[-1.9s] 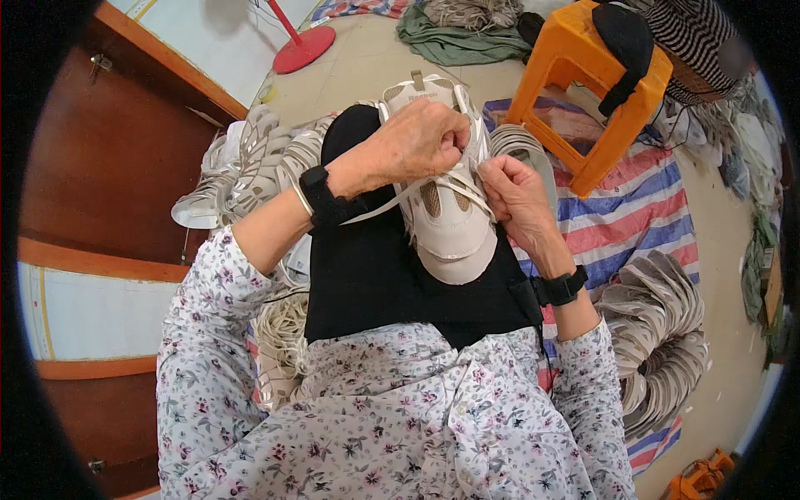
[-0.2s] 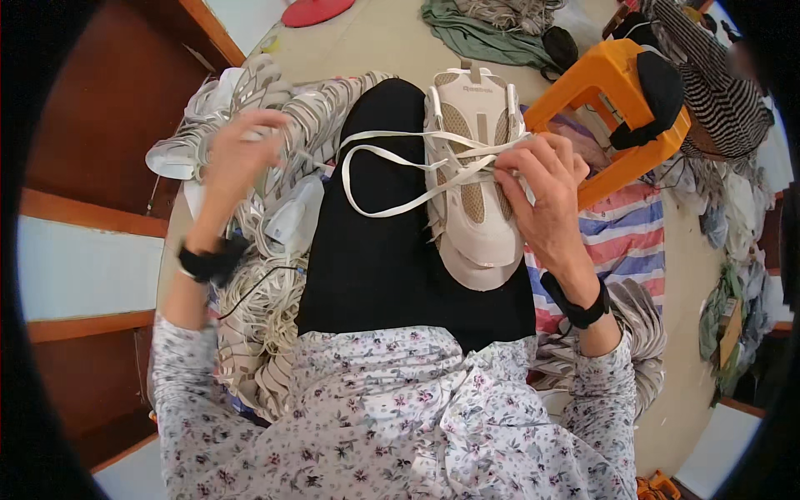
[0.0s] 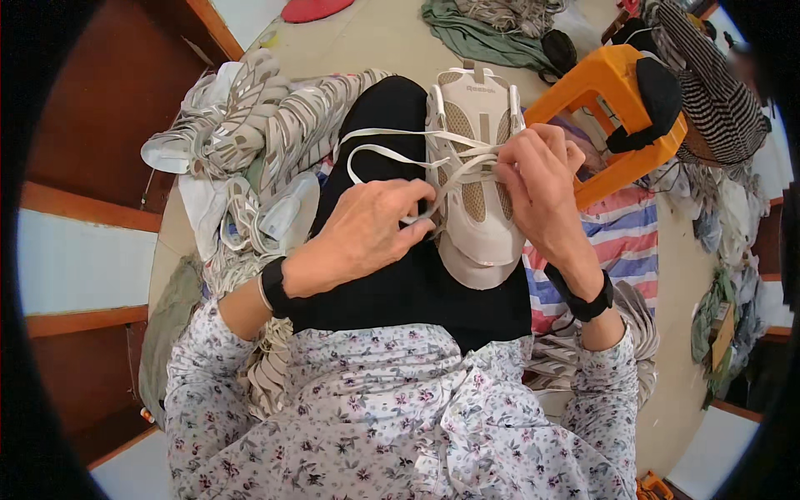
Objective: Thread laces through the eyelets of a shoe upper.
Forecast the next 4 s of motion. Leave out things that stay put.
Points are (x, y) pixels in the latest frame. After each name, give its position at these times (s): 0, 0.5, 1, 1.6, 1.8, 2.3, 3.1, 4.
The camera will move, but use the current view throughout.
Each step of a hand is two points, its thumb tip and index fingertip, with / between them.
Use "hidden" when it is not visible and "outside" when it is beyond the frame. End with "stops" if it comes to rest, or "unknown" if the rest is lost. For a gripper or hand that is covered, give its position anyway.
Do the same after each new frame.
flat cream shoelace: (450, 165) (439, 146) (442, 156) (459, 160) (452, 160) (452, 156) (481, 155) (484, 151)
left hand: (419, 213)/(428, 192) (378, 104)/(377, 121) (392, 121)/(390, 138) (417, 136)/(414, 141) (352, 110)/(352, 119) (348, 109)/(349, 94) (454, 161)/(454, 147) (434, 131)/(448, 114)
right hand: (503, 167)/(507, 163) (491, 178)/(497, 168) (494, 167)/(498, 164) (513, 162)/(520, 159) (509, 165)/(518, 162) (507, 154)/(513, 150) (508, 141)/(518, 150) (722, 145)/(708, 133)

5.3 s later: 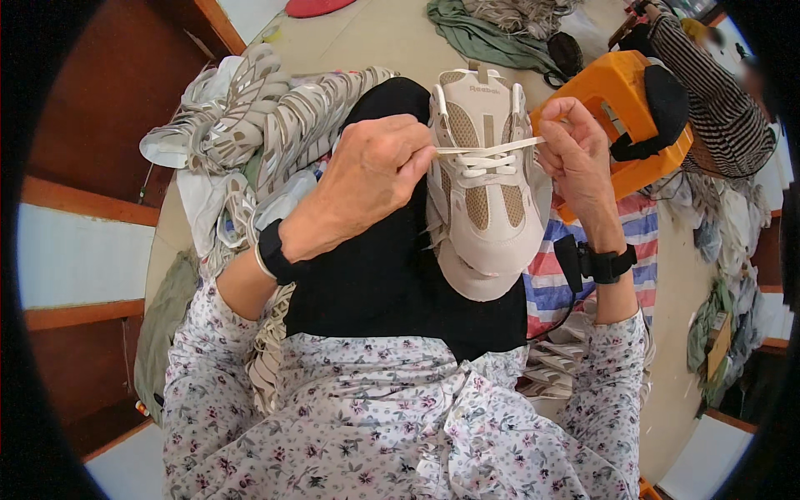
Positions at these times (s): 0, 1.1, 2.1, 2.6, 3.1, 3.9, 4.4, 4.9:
beige sneaker upper: (484, 185) (481, 180) (485, 179) (479, 195) (489, 162) (480, 176) stops
flat cream shoelace: (484, 156) (470, 147) (483, 151) (481, 164) (490, 139) (479, 155) stops
left hand: (430, 150)/(419, 150) (123, 142)/(127, 138) (80, 201)/(81, 187) unknown
right hand: (546, 120)/(545, 114) (505, 160)/(510, 155) (591, 176)/(590, 184) (657, 250)/(656, 241) (694, 344)/(694, 336) (544, 150)/(538, 151) (538, 147)/(532, 155) (540, 147)/(534, 157)

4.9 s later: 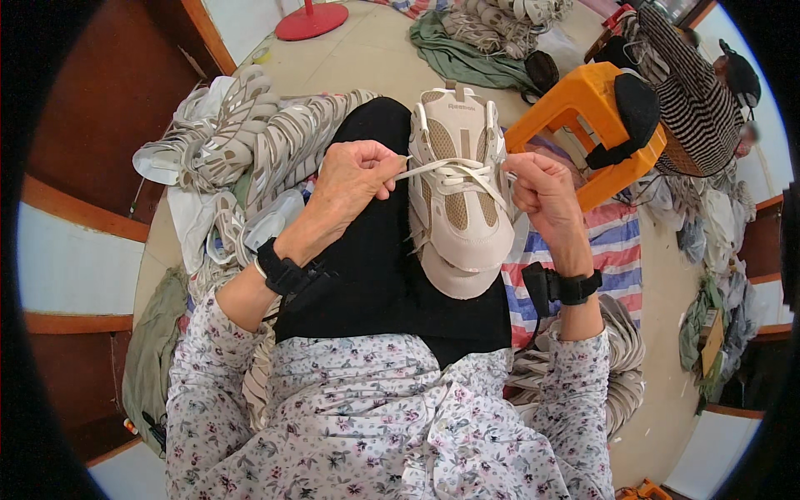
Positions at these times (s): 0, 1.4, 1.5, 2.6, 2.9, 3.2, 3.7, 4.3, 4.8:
flat cream shoelace: (458, 171) (456, 177) (456, 176) (477, 178) (465, 184) (462, 189) (454, 178) (431, 164) (444, 166)
right hand: (514, 160)/(509, 169) (440, 152)/(435, 144) (440, 152)/(435, 143) (577, 140)/(567, 145) (513, 165)/(509, 162) (495, 170)/(495, 174) (502, 174)/(502, 175) (474, 192)/(480, 179) (499, 170)/(497, 166)

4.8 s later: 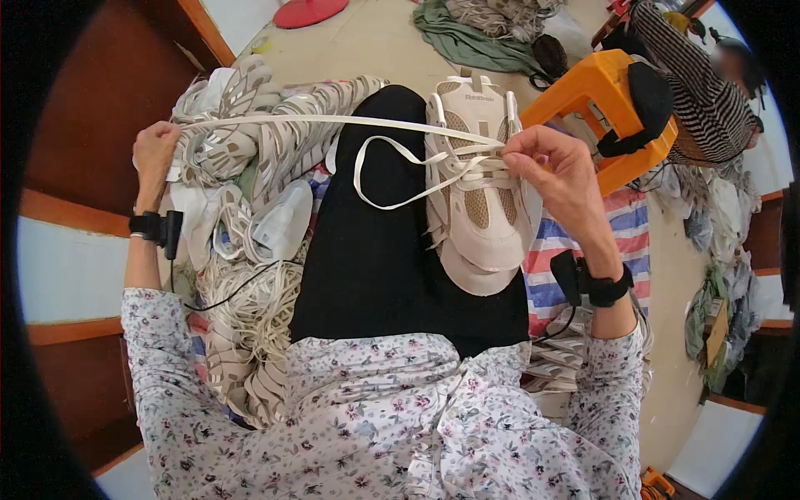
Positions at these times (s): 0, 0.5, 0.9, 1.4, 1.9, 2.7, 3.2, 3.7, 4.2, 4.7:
flat cream shoelace: (455, 154) (462, 150) (459, 153) (474, 151) (474, 149) (474, 151) (480, 152) (478, 160) (465, 164) (472, 140)
left hand: (177, 127)/(175, 127) (94, 183)/(92, 187) (228, 119)/(234, 106) (411, 159)/(410, 173) (448, 162)/(445, 158) (418, 153)/(418, 134) (457, 155)/(452, 145) (467, 169)/(453, 168) (445, 179)/(436, 175) (421, 130)/(418, 137)
right hand: (512, 158)/(510, 154) (518, 145)/(515, 136) (510, 140)/(512, 138) (525, 128)/(522, 127) (666, 143)/(664, 136) (590, 145)/(591, 131) (510, 145)/(515, 137) (485, 139)/(488, 135) (481, 144)/(479, 143) (529, 107)/(526, 104)

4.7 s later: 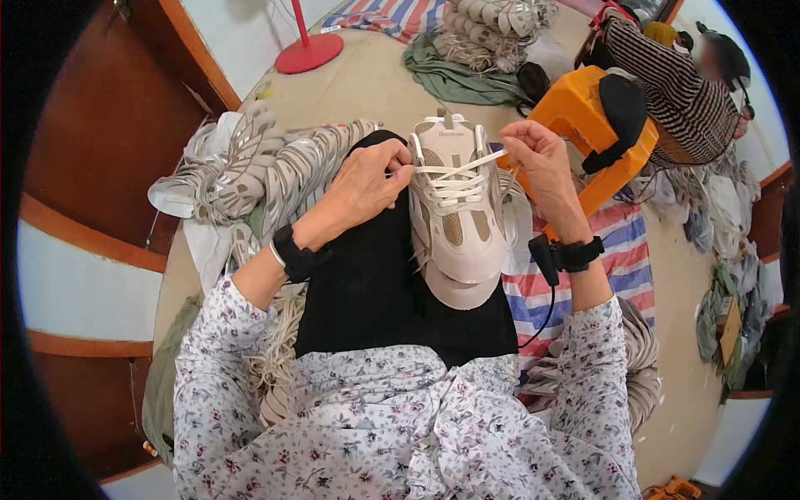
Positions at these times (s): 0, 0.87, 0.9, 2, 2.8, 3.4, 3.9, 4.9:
flat cream shoelace: (455, 176) (455, 181) (456, 181) (466, 179) (451, 176) (454, 188) (449, 187) (436, 199)
left hand: (408, 172)/(407, 178) (408, 166)/(404, 185) (406, 167)/(402, 186) (176, 205)/(180, 196) (103, 177)/(106, 153) (405, 172)/(407, 181) (407, 180)/(406, 188) (409, 184)/(406, 195)
right hand: (506, 140)/(503, 137) (534, 154)/(530, 153) (537, 153)/(533, 154) (644, 229)/(647, 214) (574, 196)/(569, 192) (495, 171)/(492, 168) (478, 163)/(480, 157) (429, 177)/(421, 181)

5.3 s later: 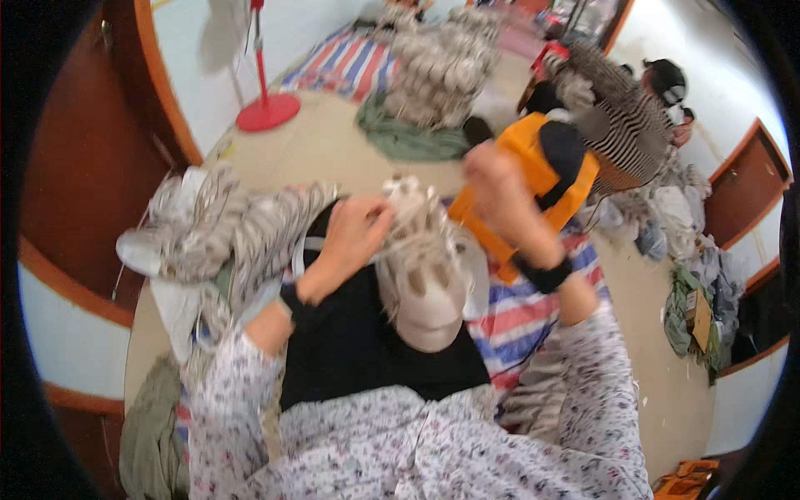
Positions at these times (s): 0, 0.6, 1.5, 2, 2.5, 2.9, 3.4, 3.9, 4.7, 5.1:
flat cream shoelace: (416, 242) (417, 260) (407, 241) (394, 243) (402, 242) (398, 241) (402, 240) (411, 238) stops
left hand: (390, 211)/(387, 213) (421, 228)/(425, 224) (228, 185)/(224, 190) (243, 230)/(241, 229) (162, 234)/(159, 237) (144, 222)/(140, 224) (371, 269)/(373, 280) (365, 243)/(377, 232) (372, 220)/(366, 229) (338, 236)/(336, 252)
right hand: (472, 182)/(470, 174) (452, 229)/(454, 232) (494, 168)/(494, 164) (429, 237)/(429, 231) (439, 226)/(437, 218) (429, 223)/(428, 214) (433, 211)/(431, 210) (574, 156)/(573, 150) (433, 221)/(434, 215) (445, 215)/(444, 212)

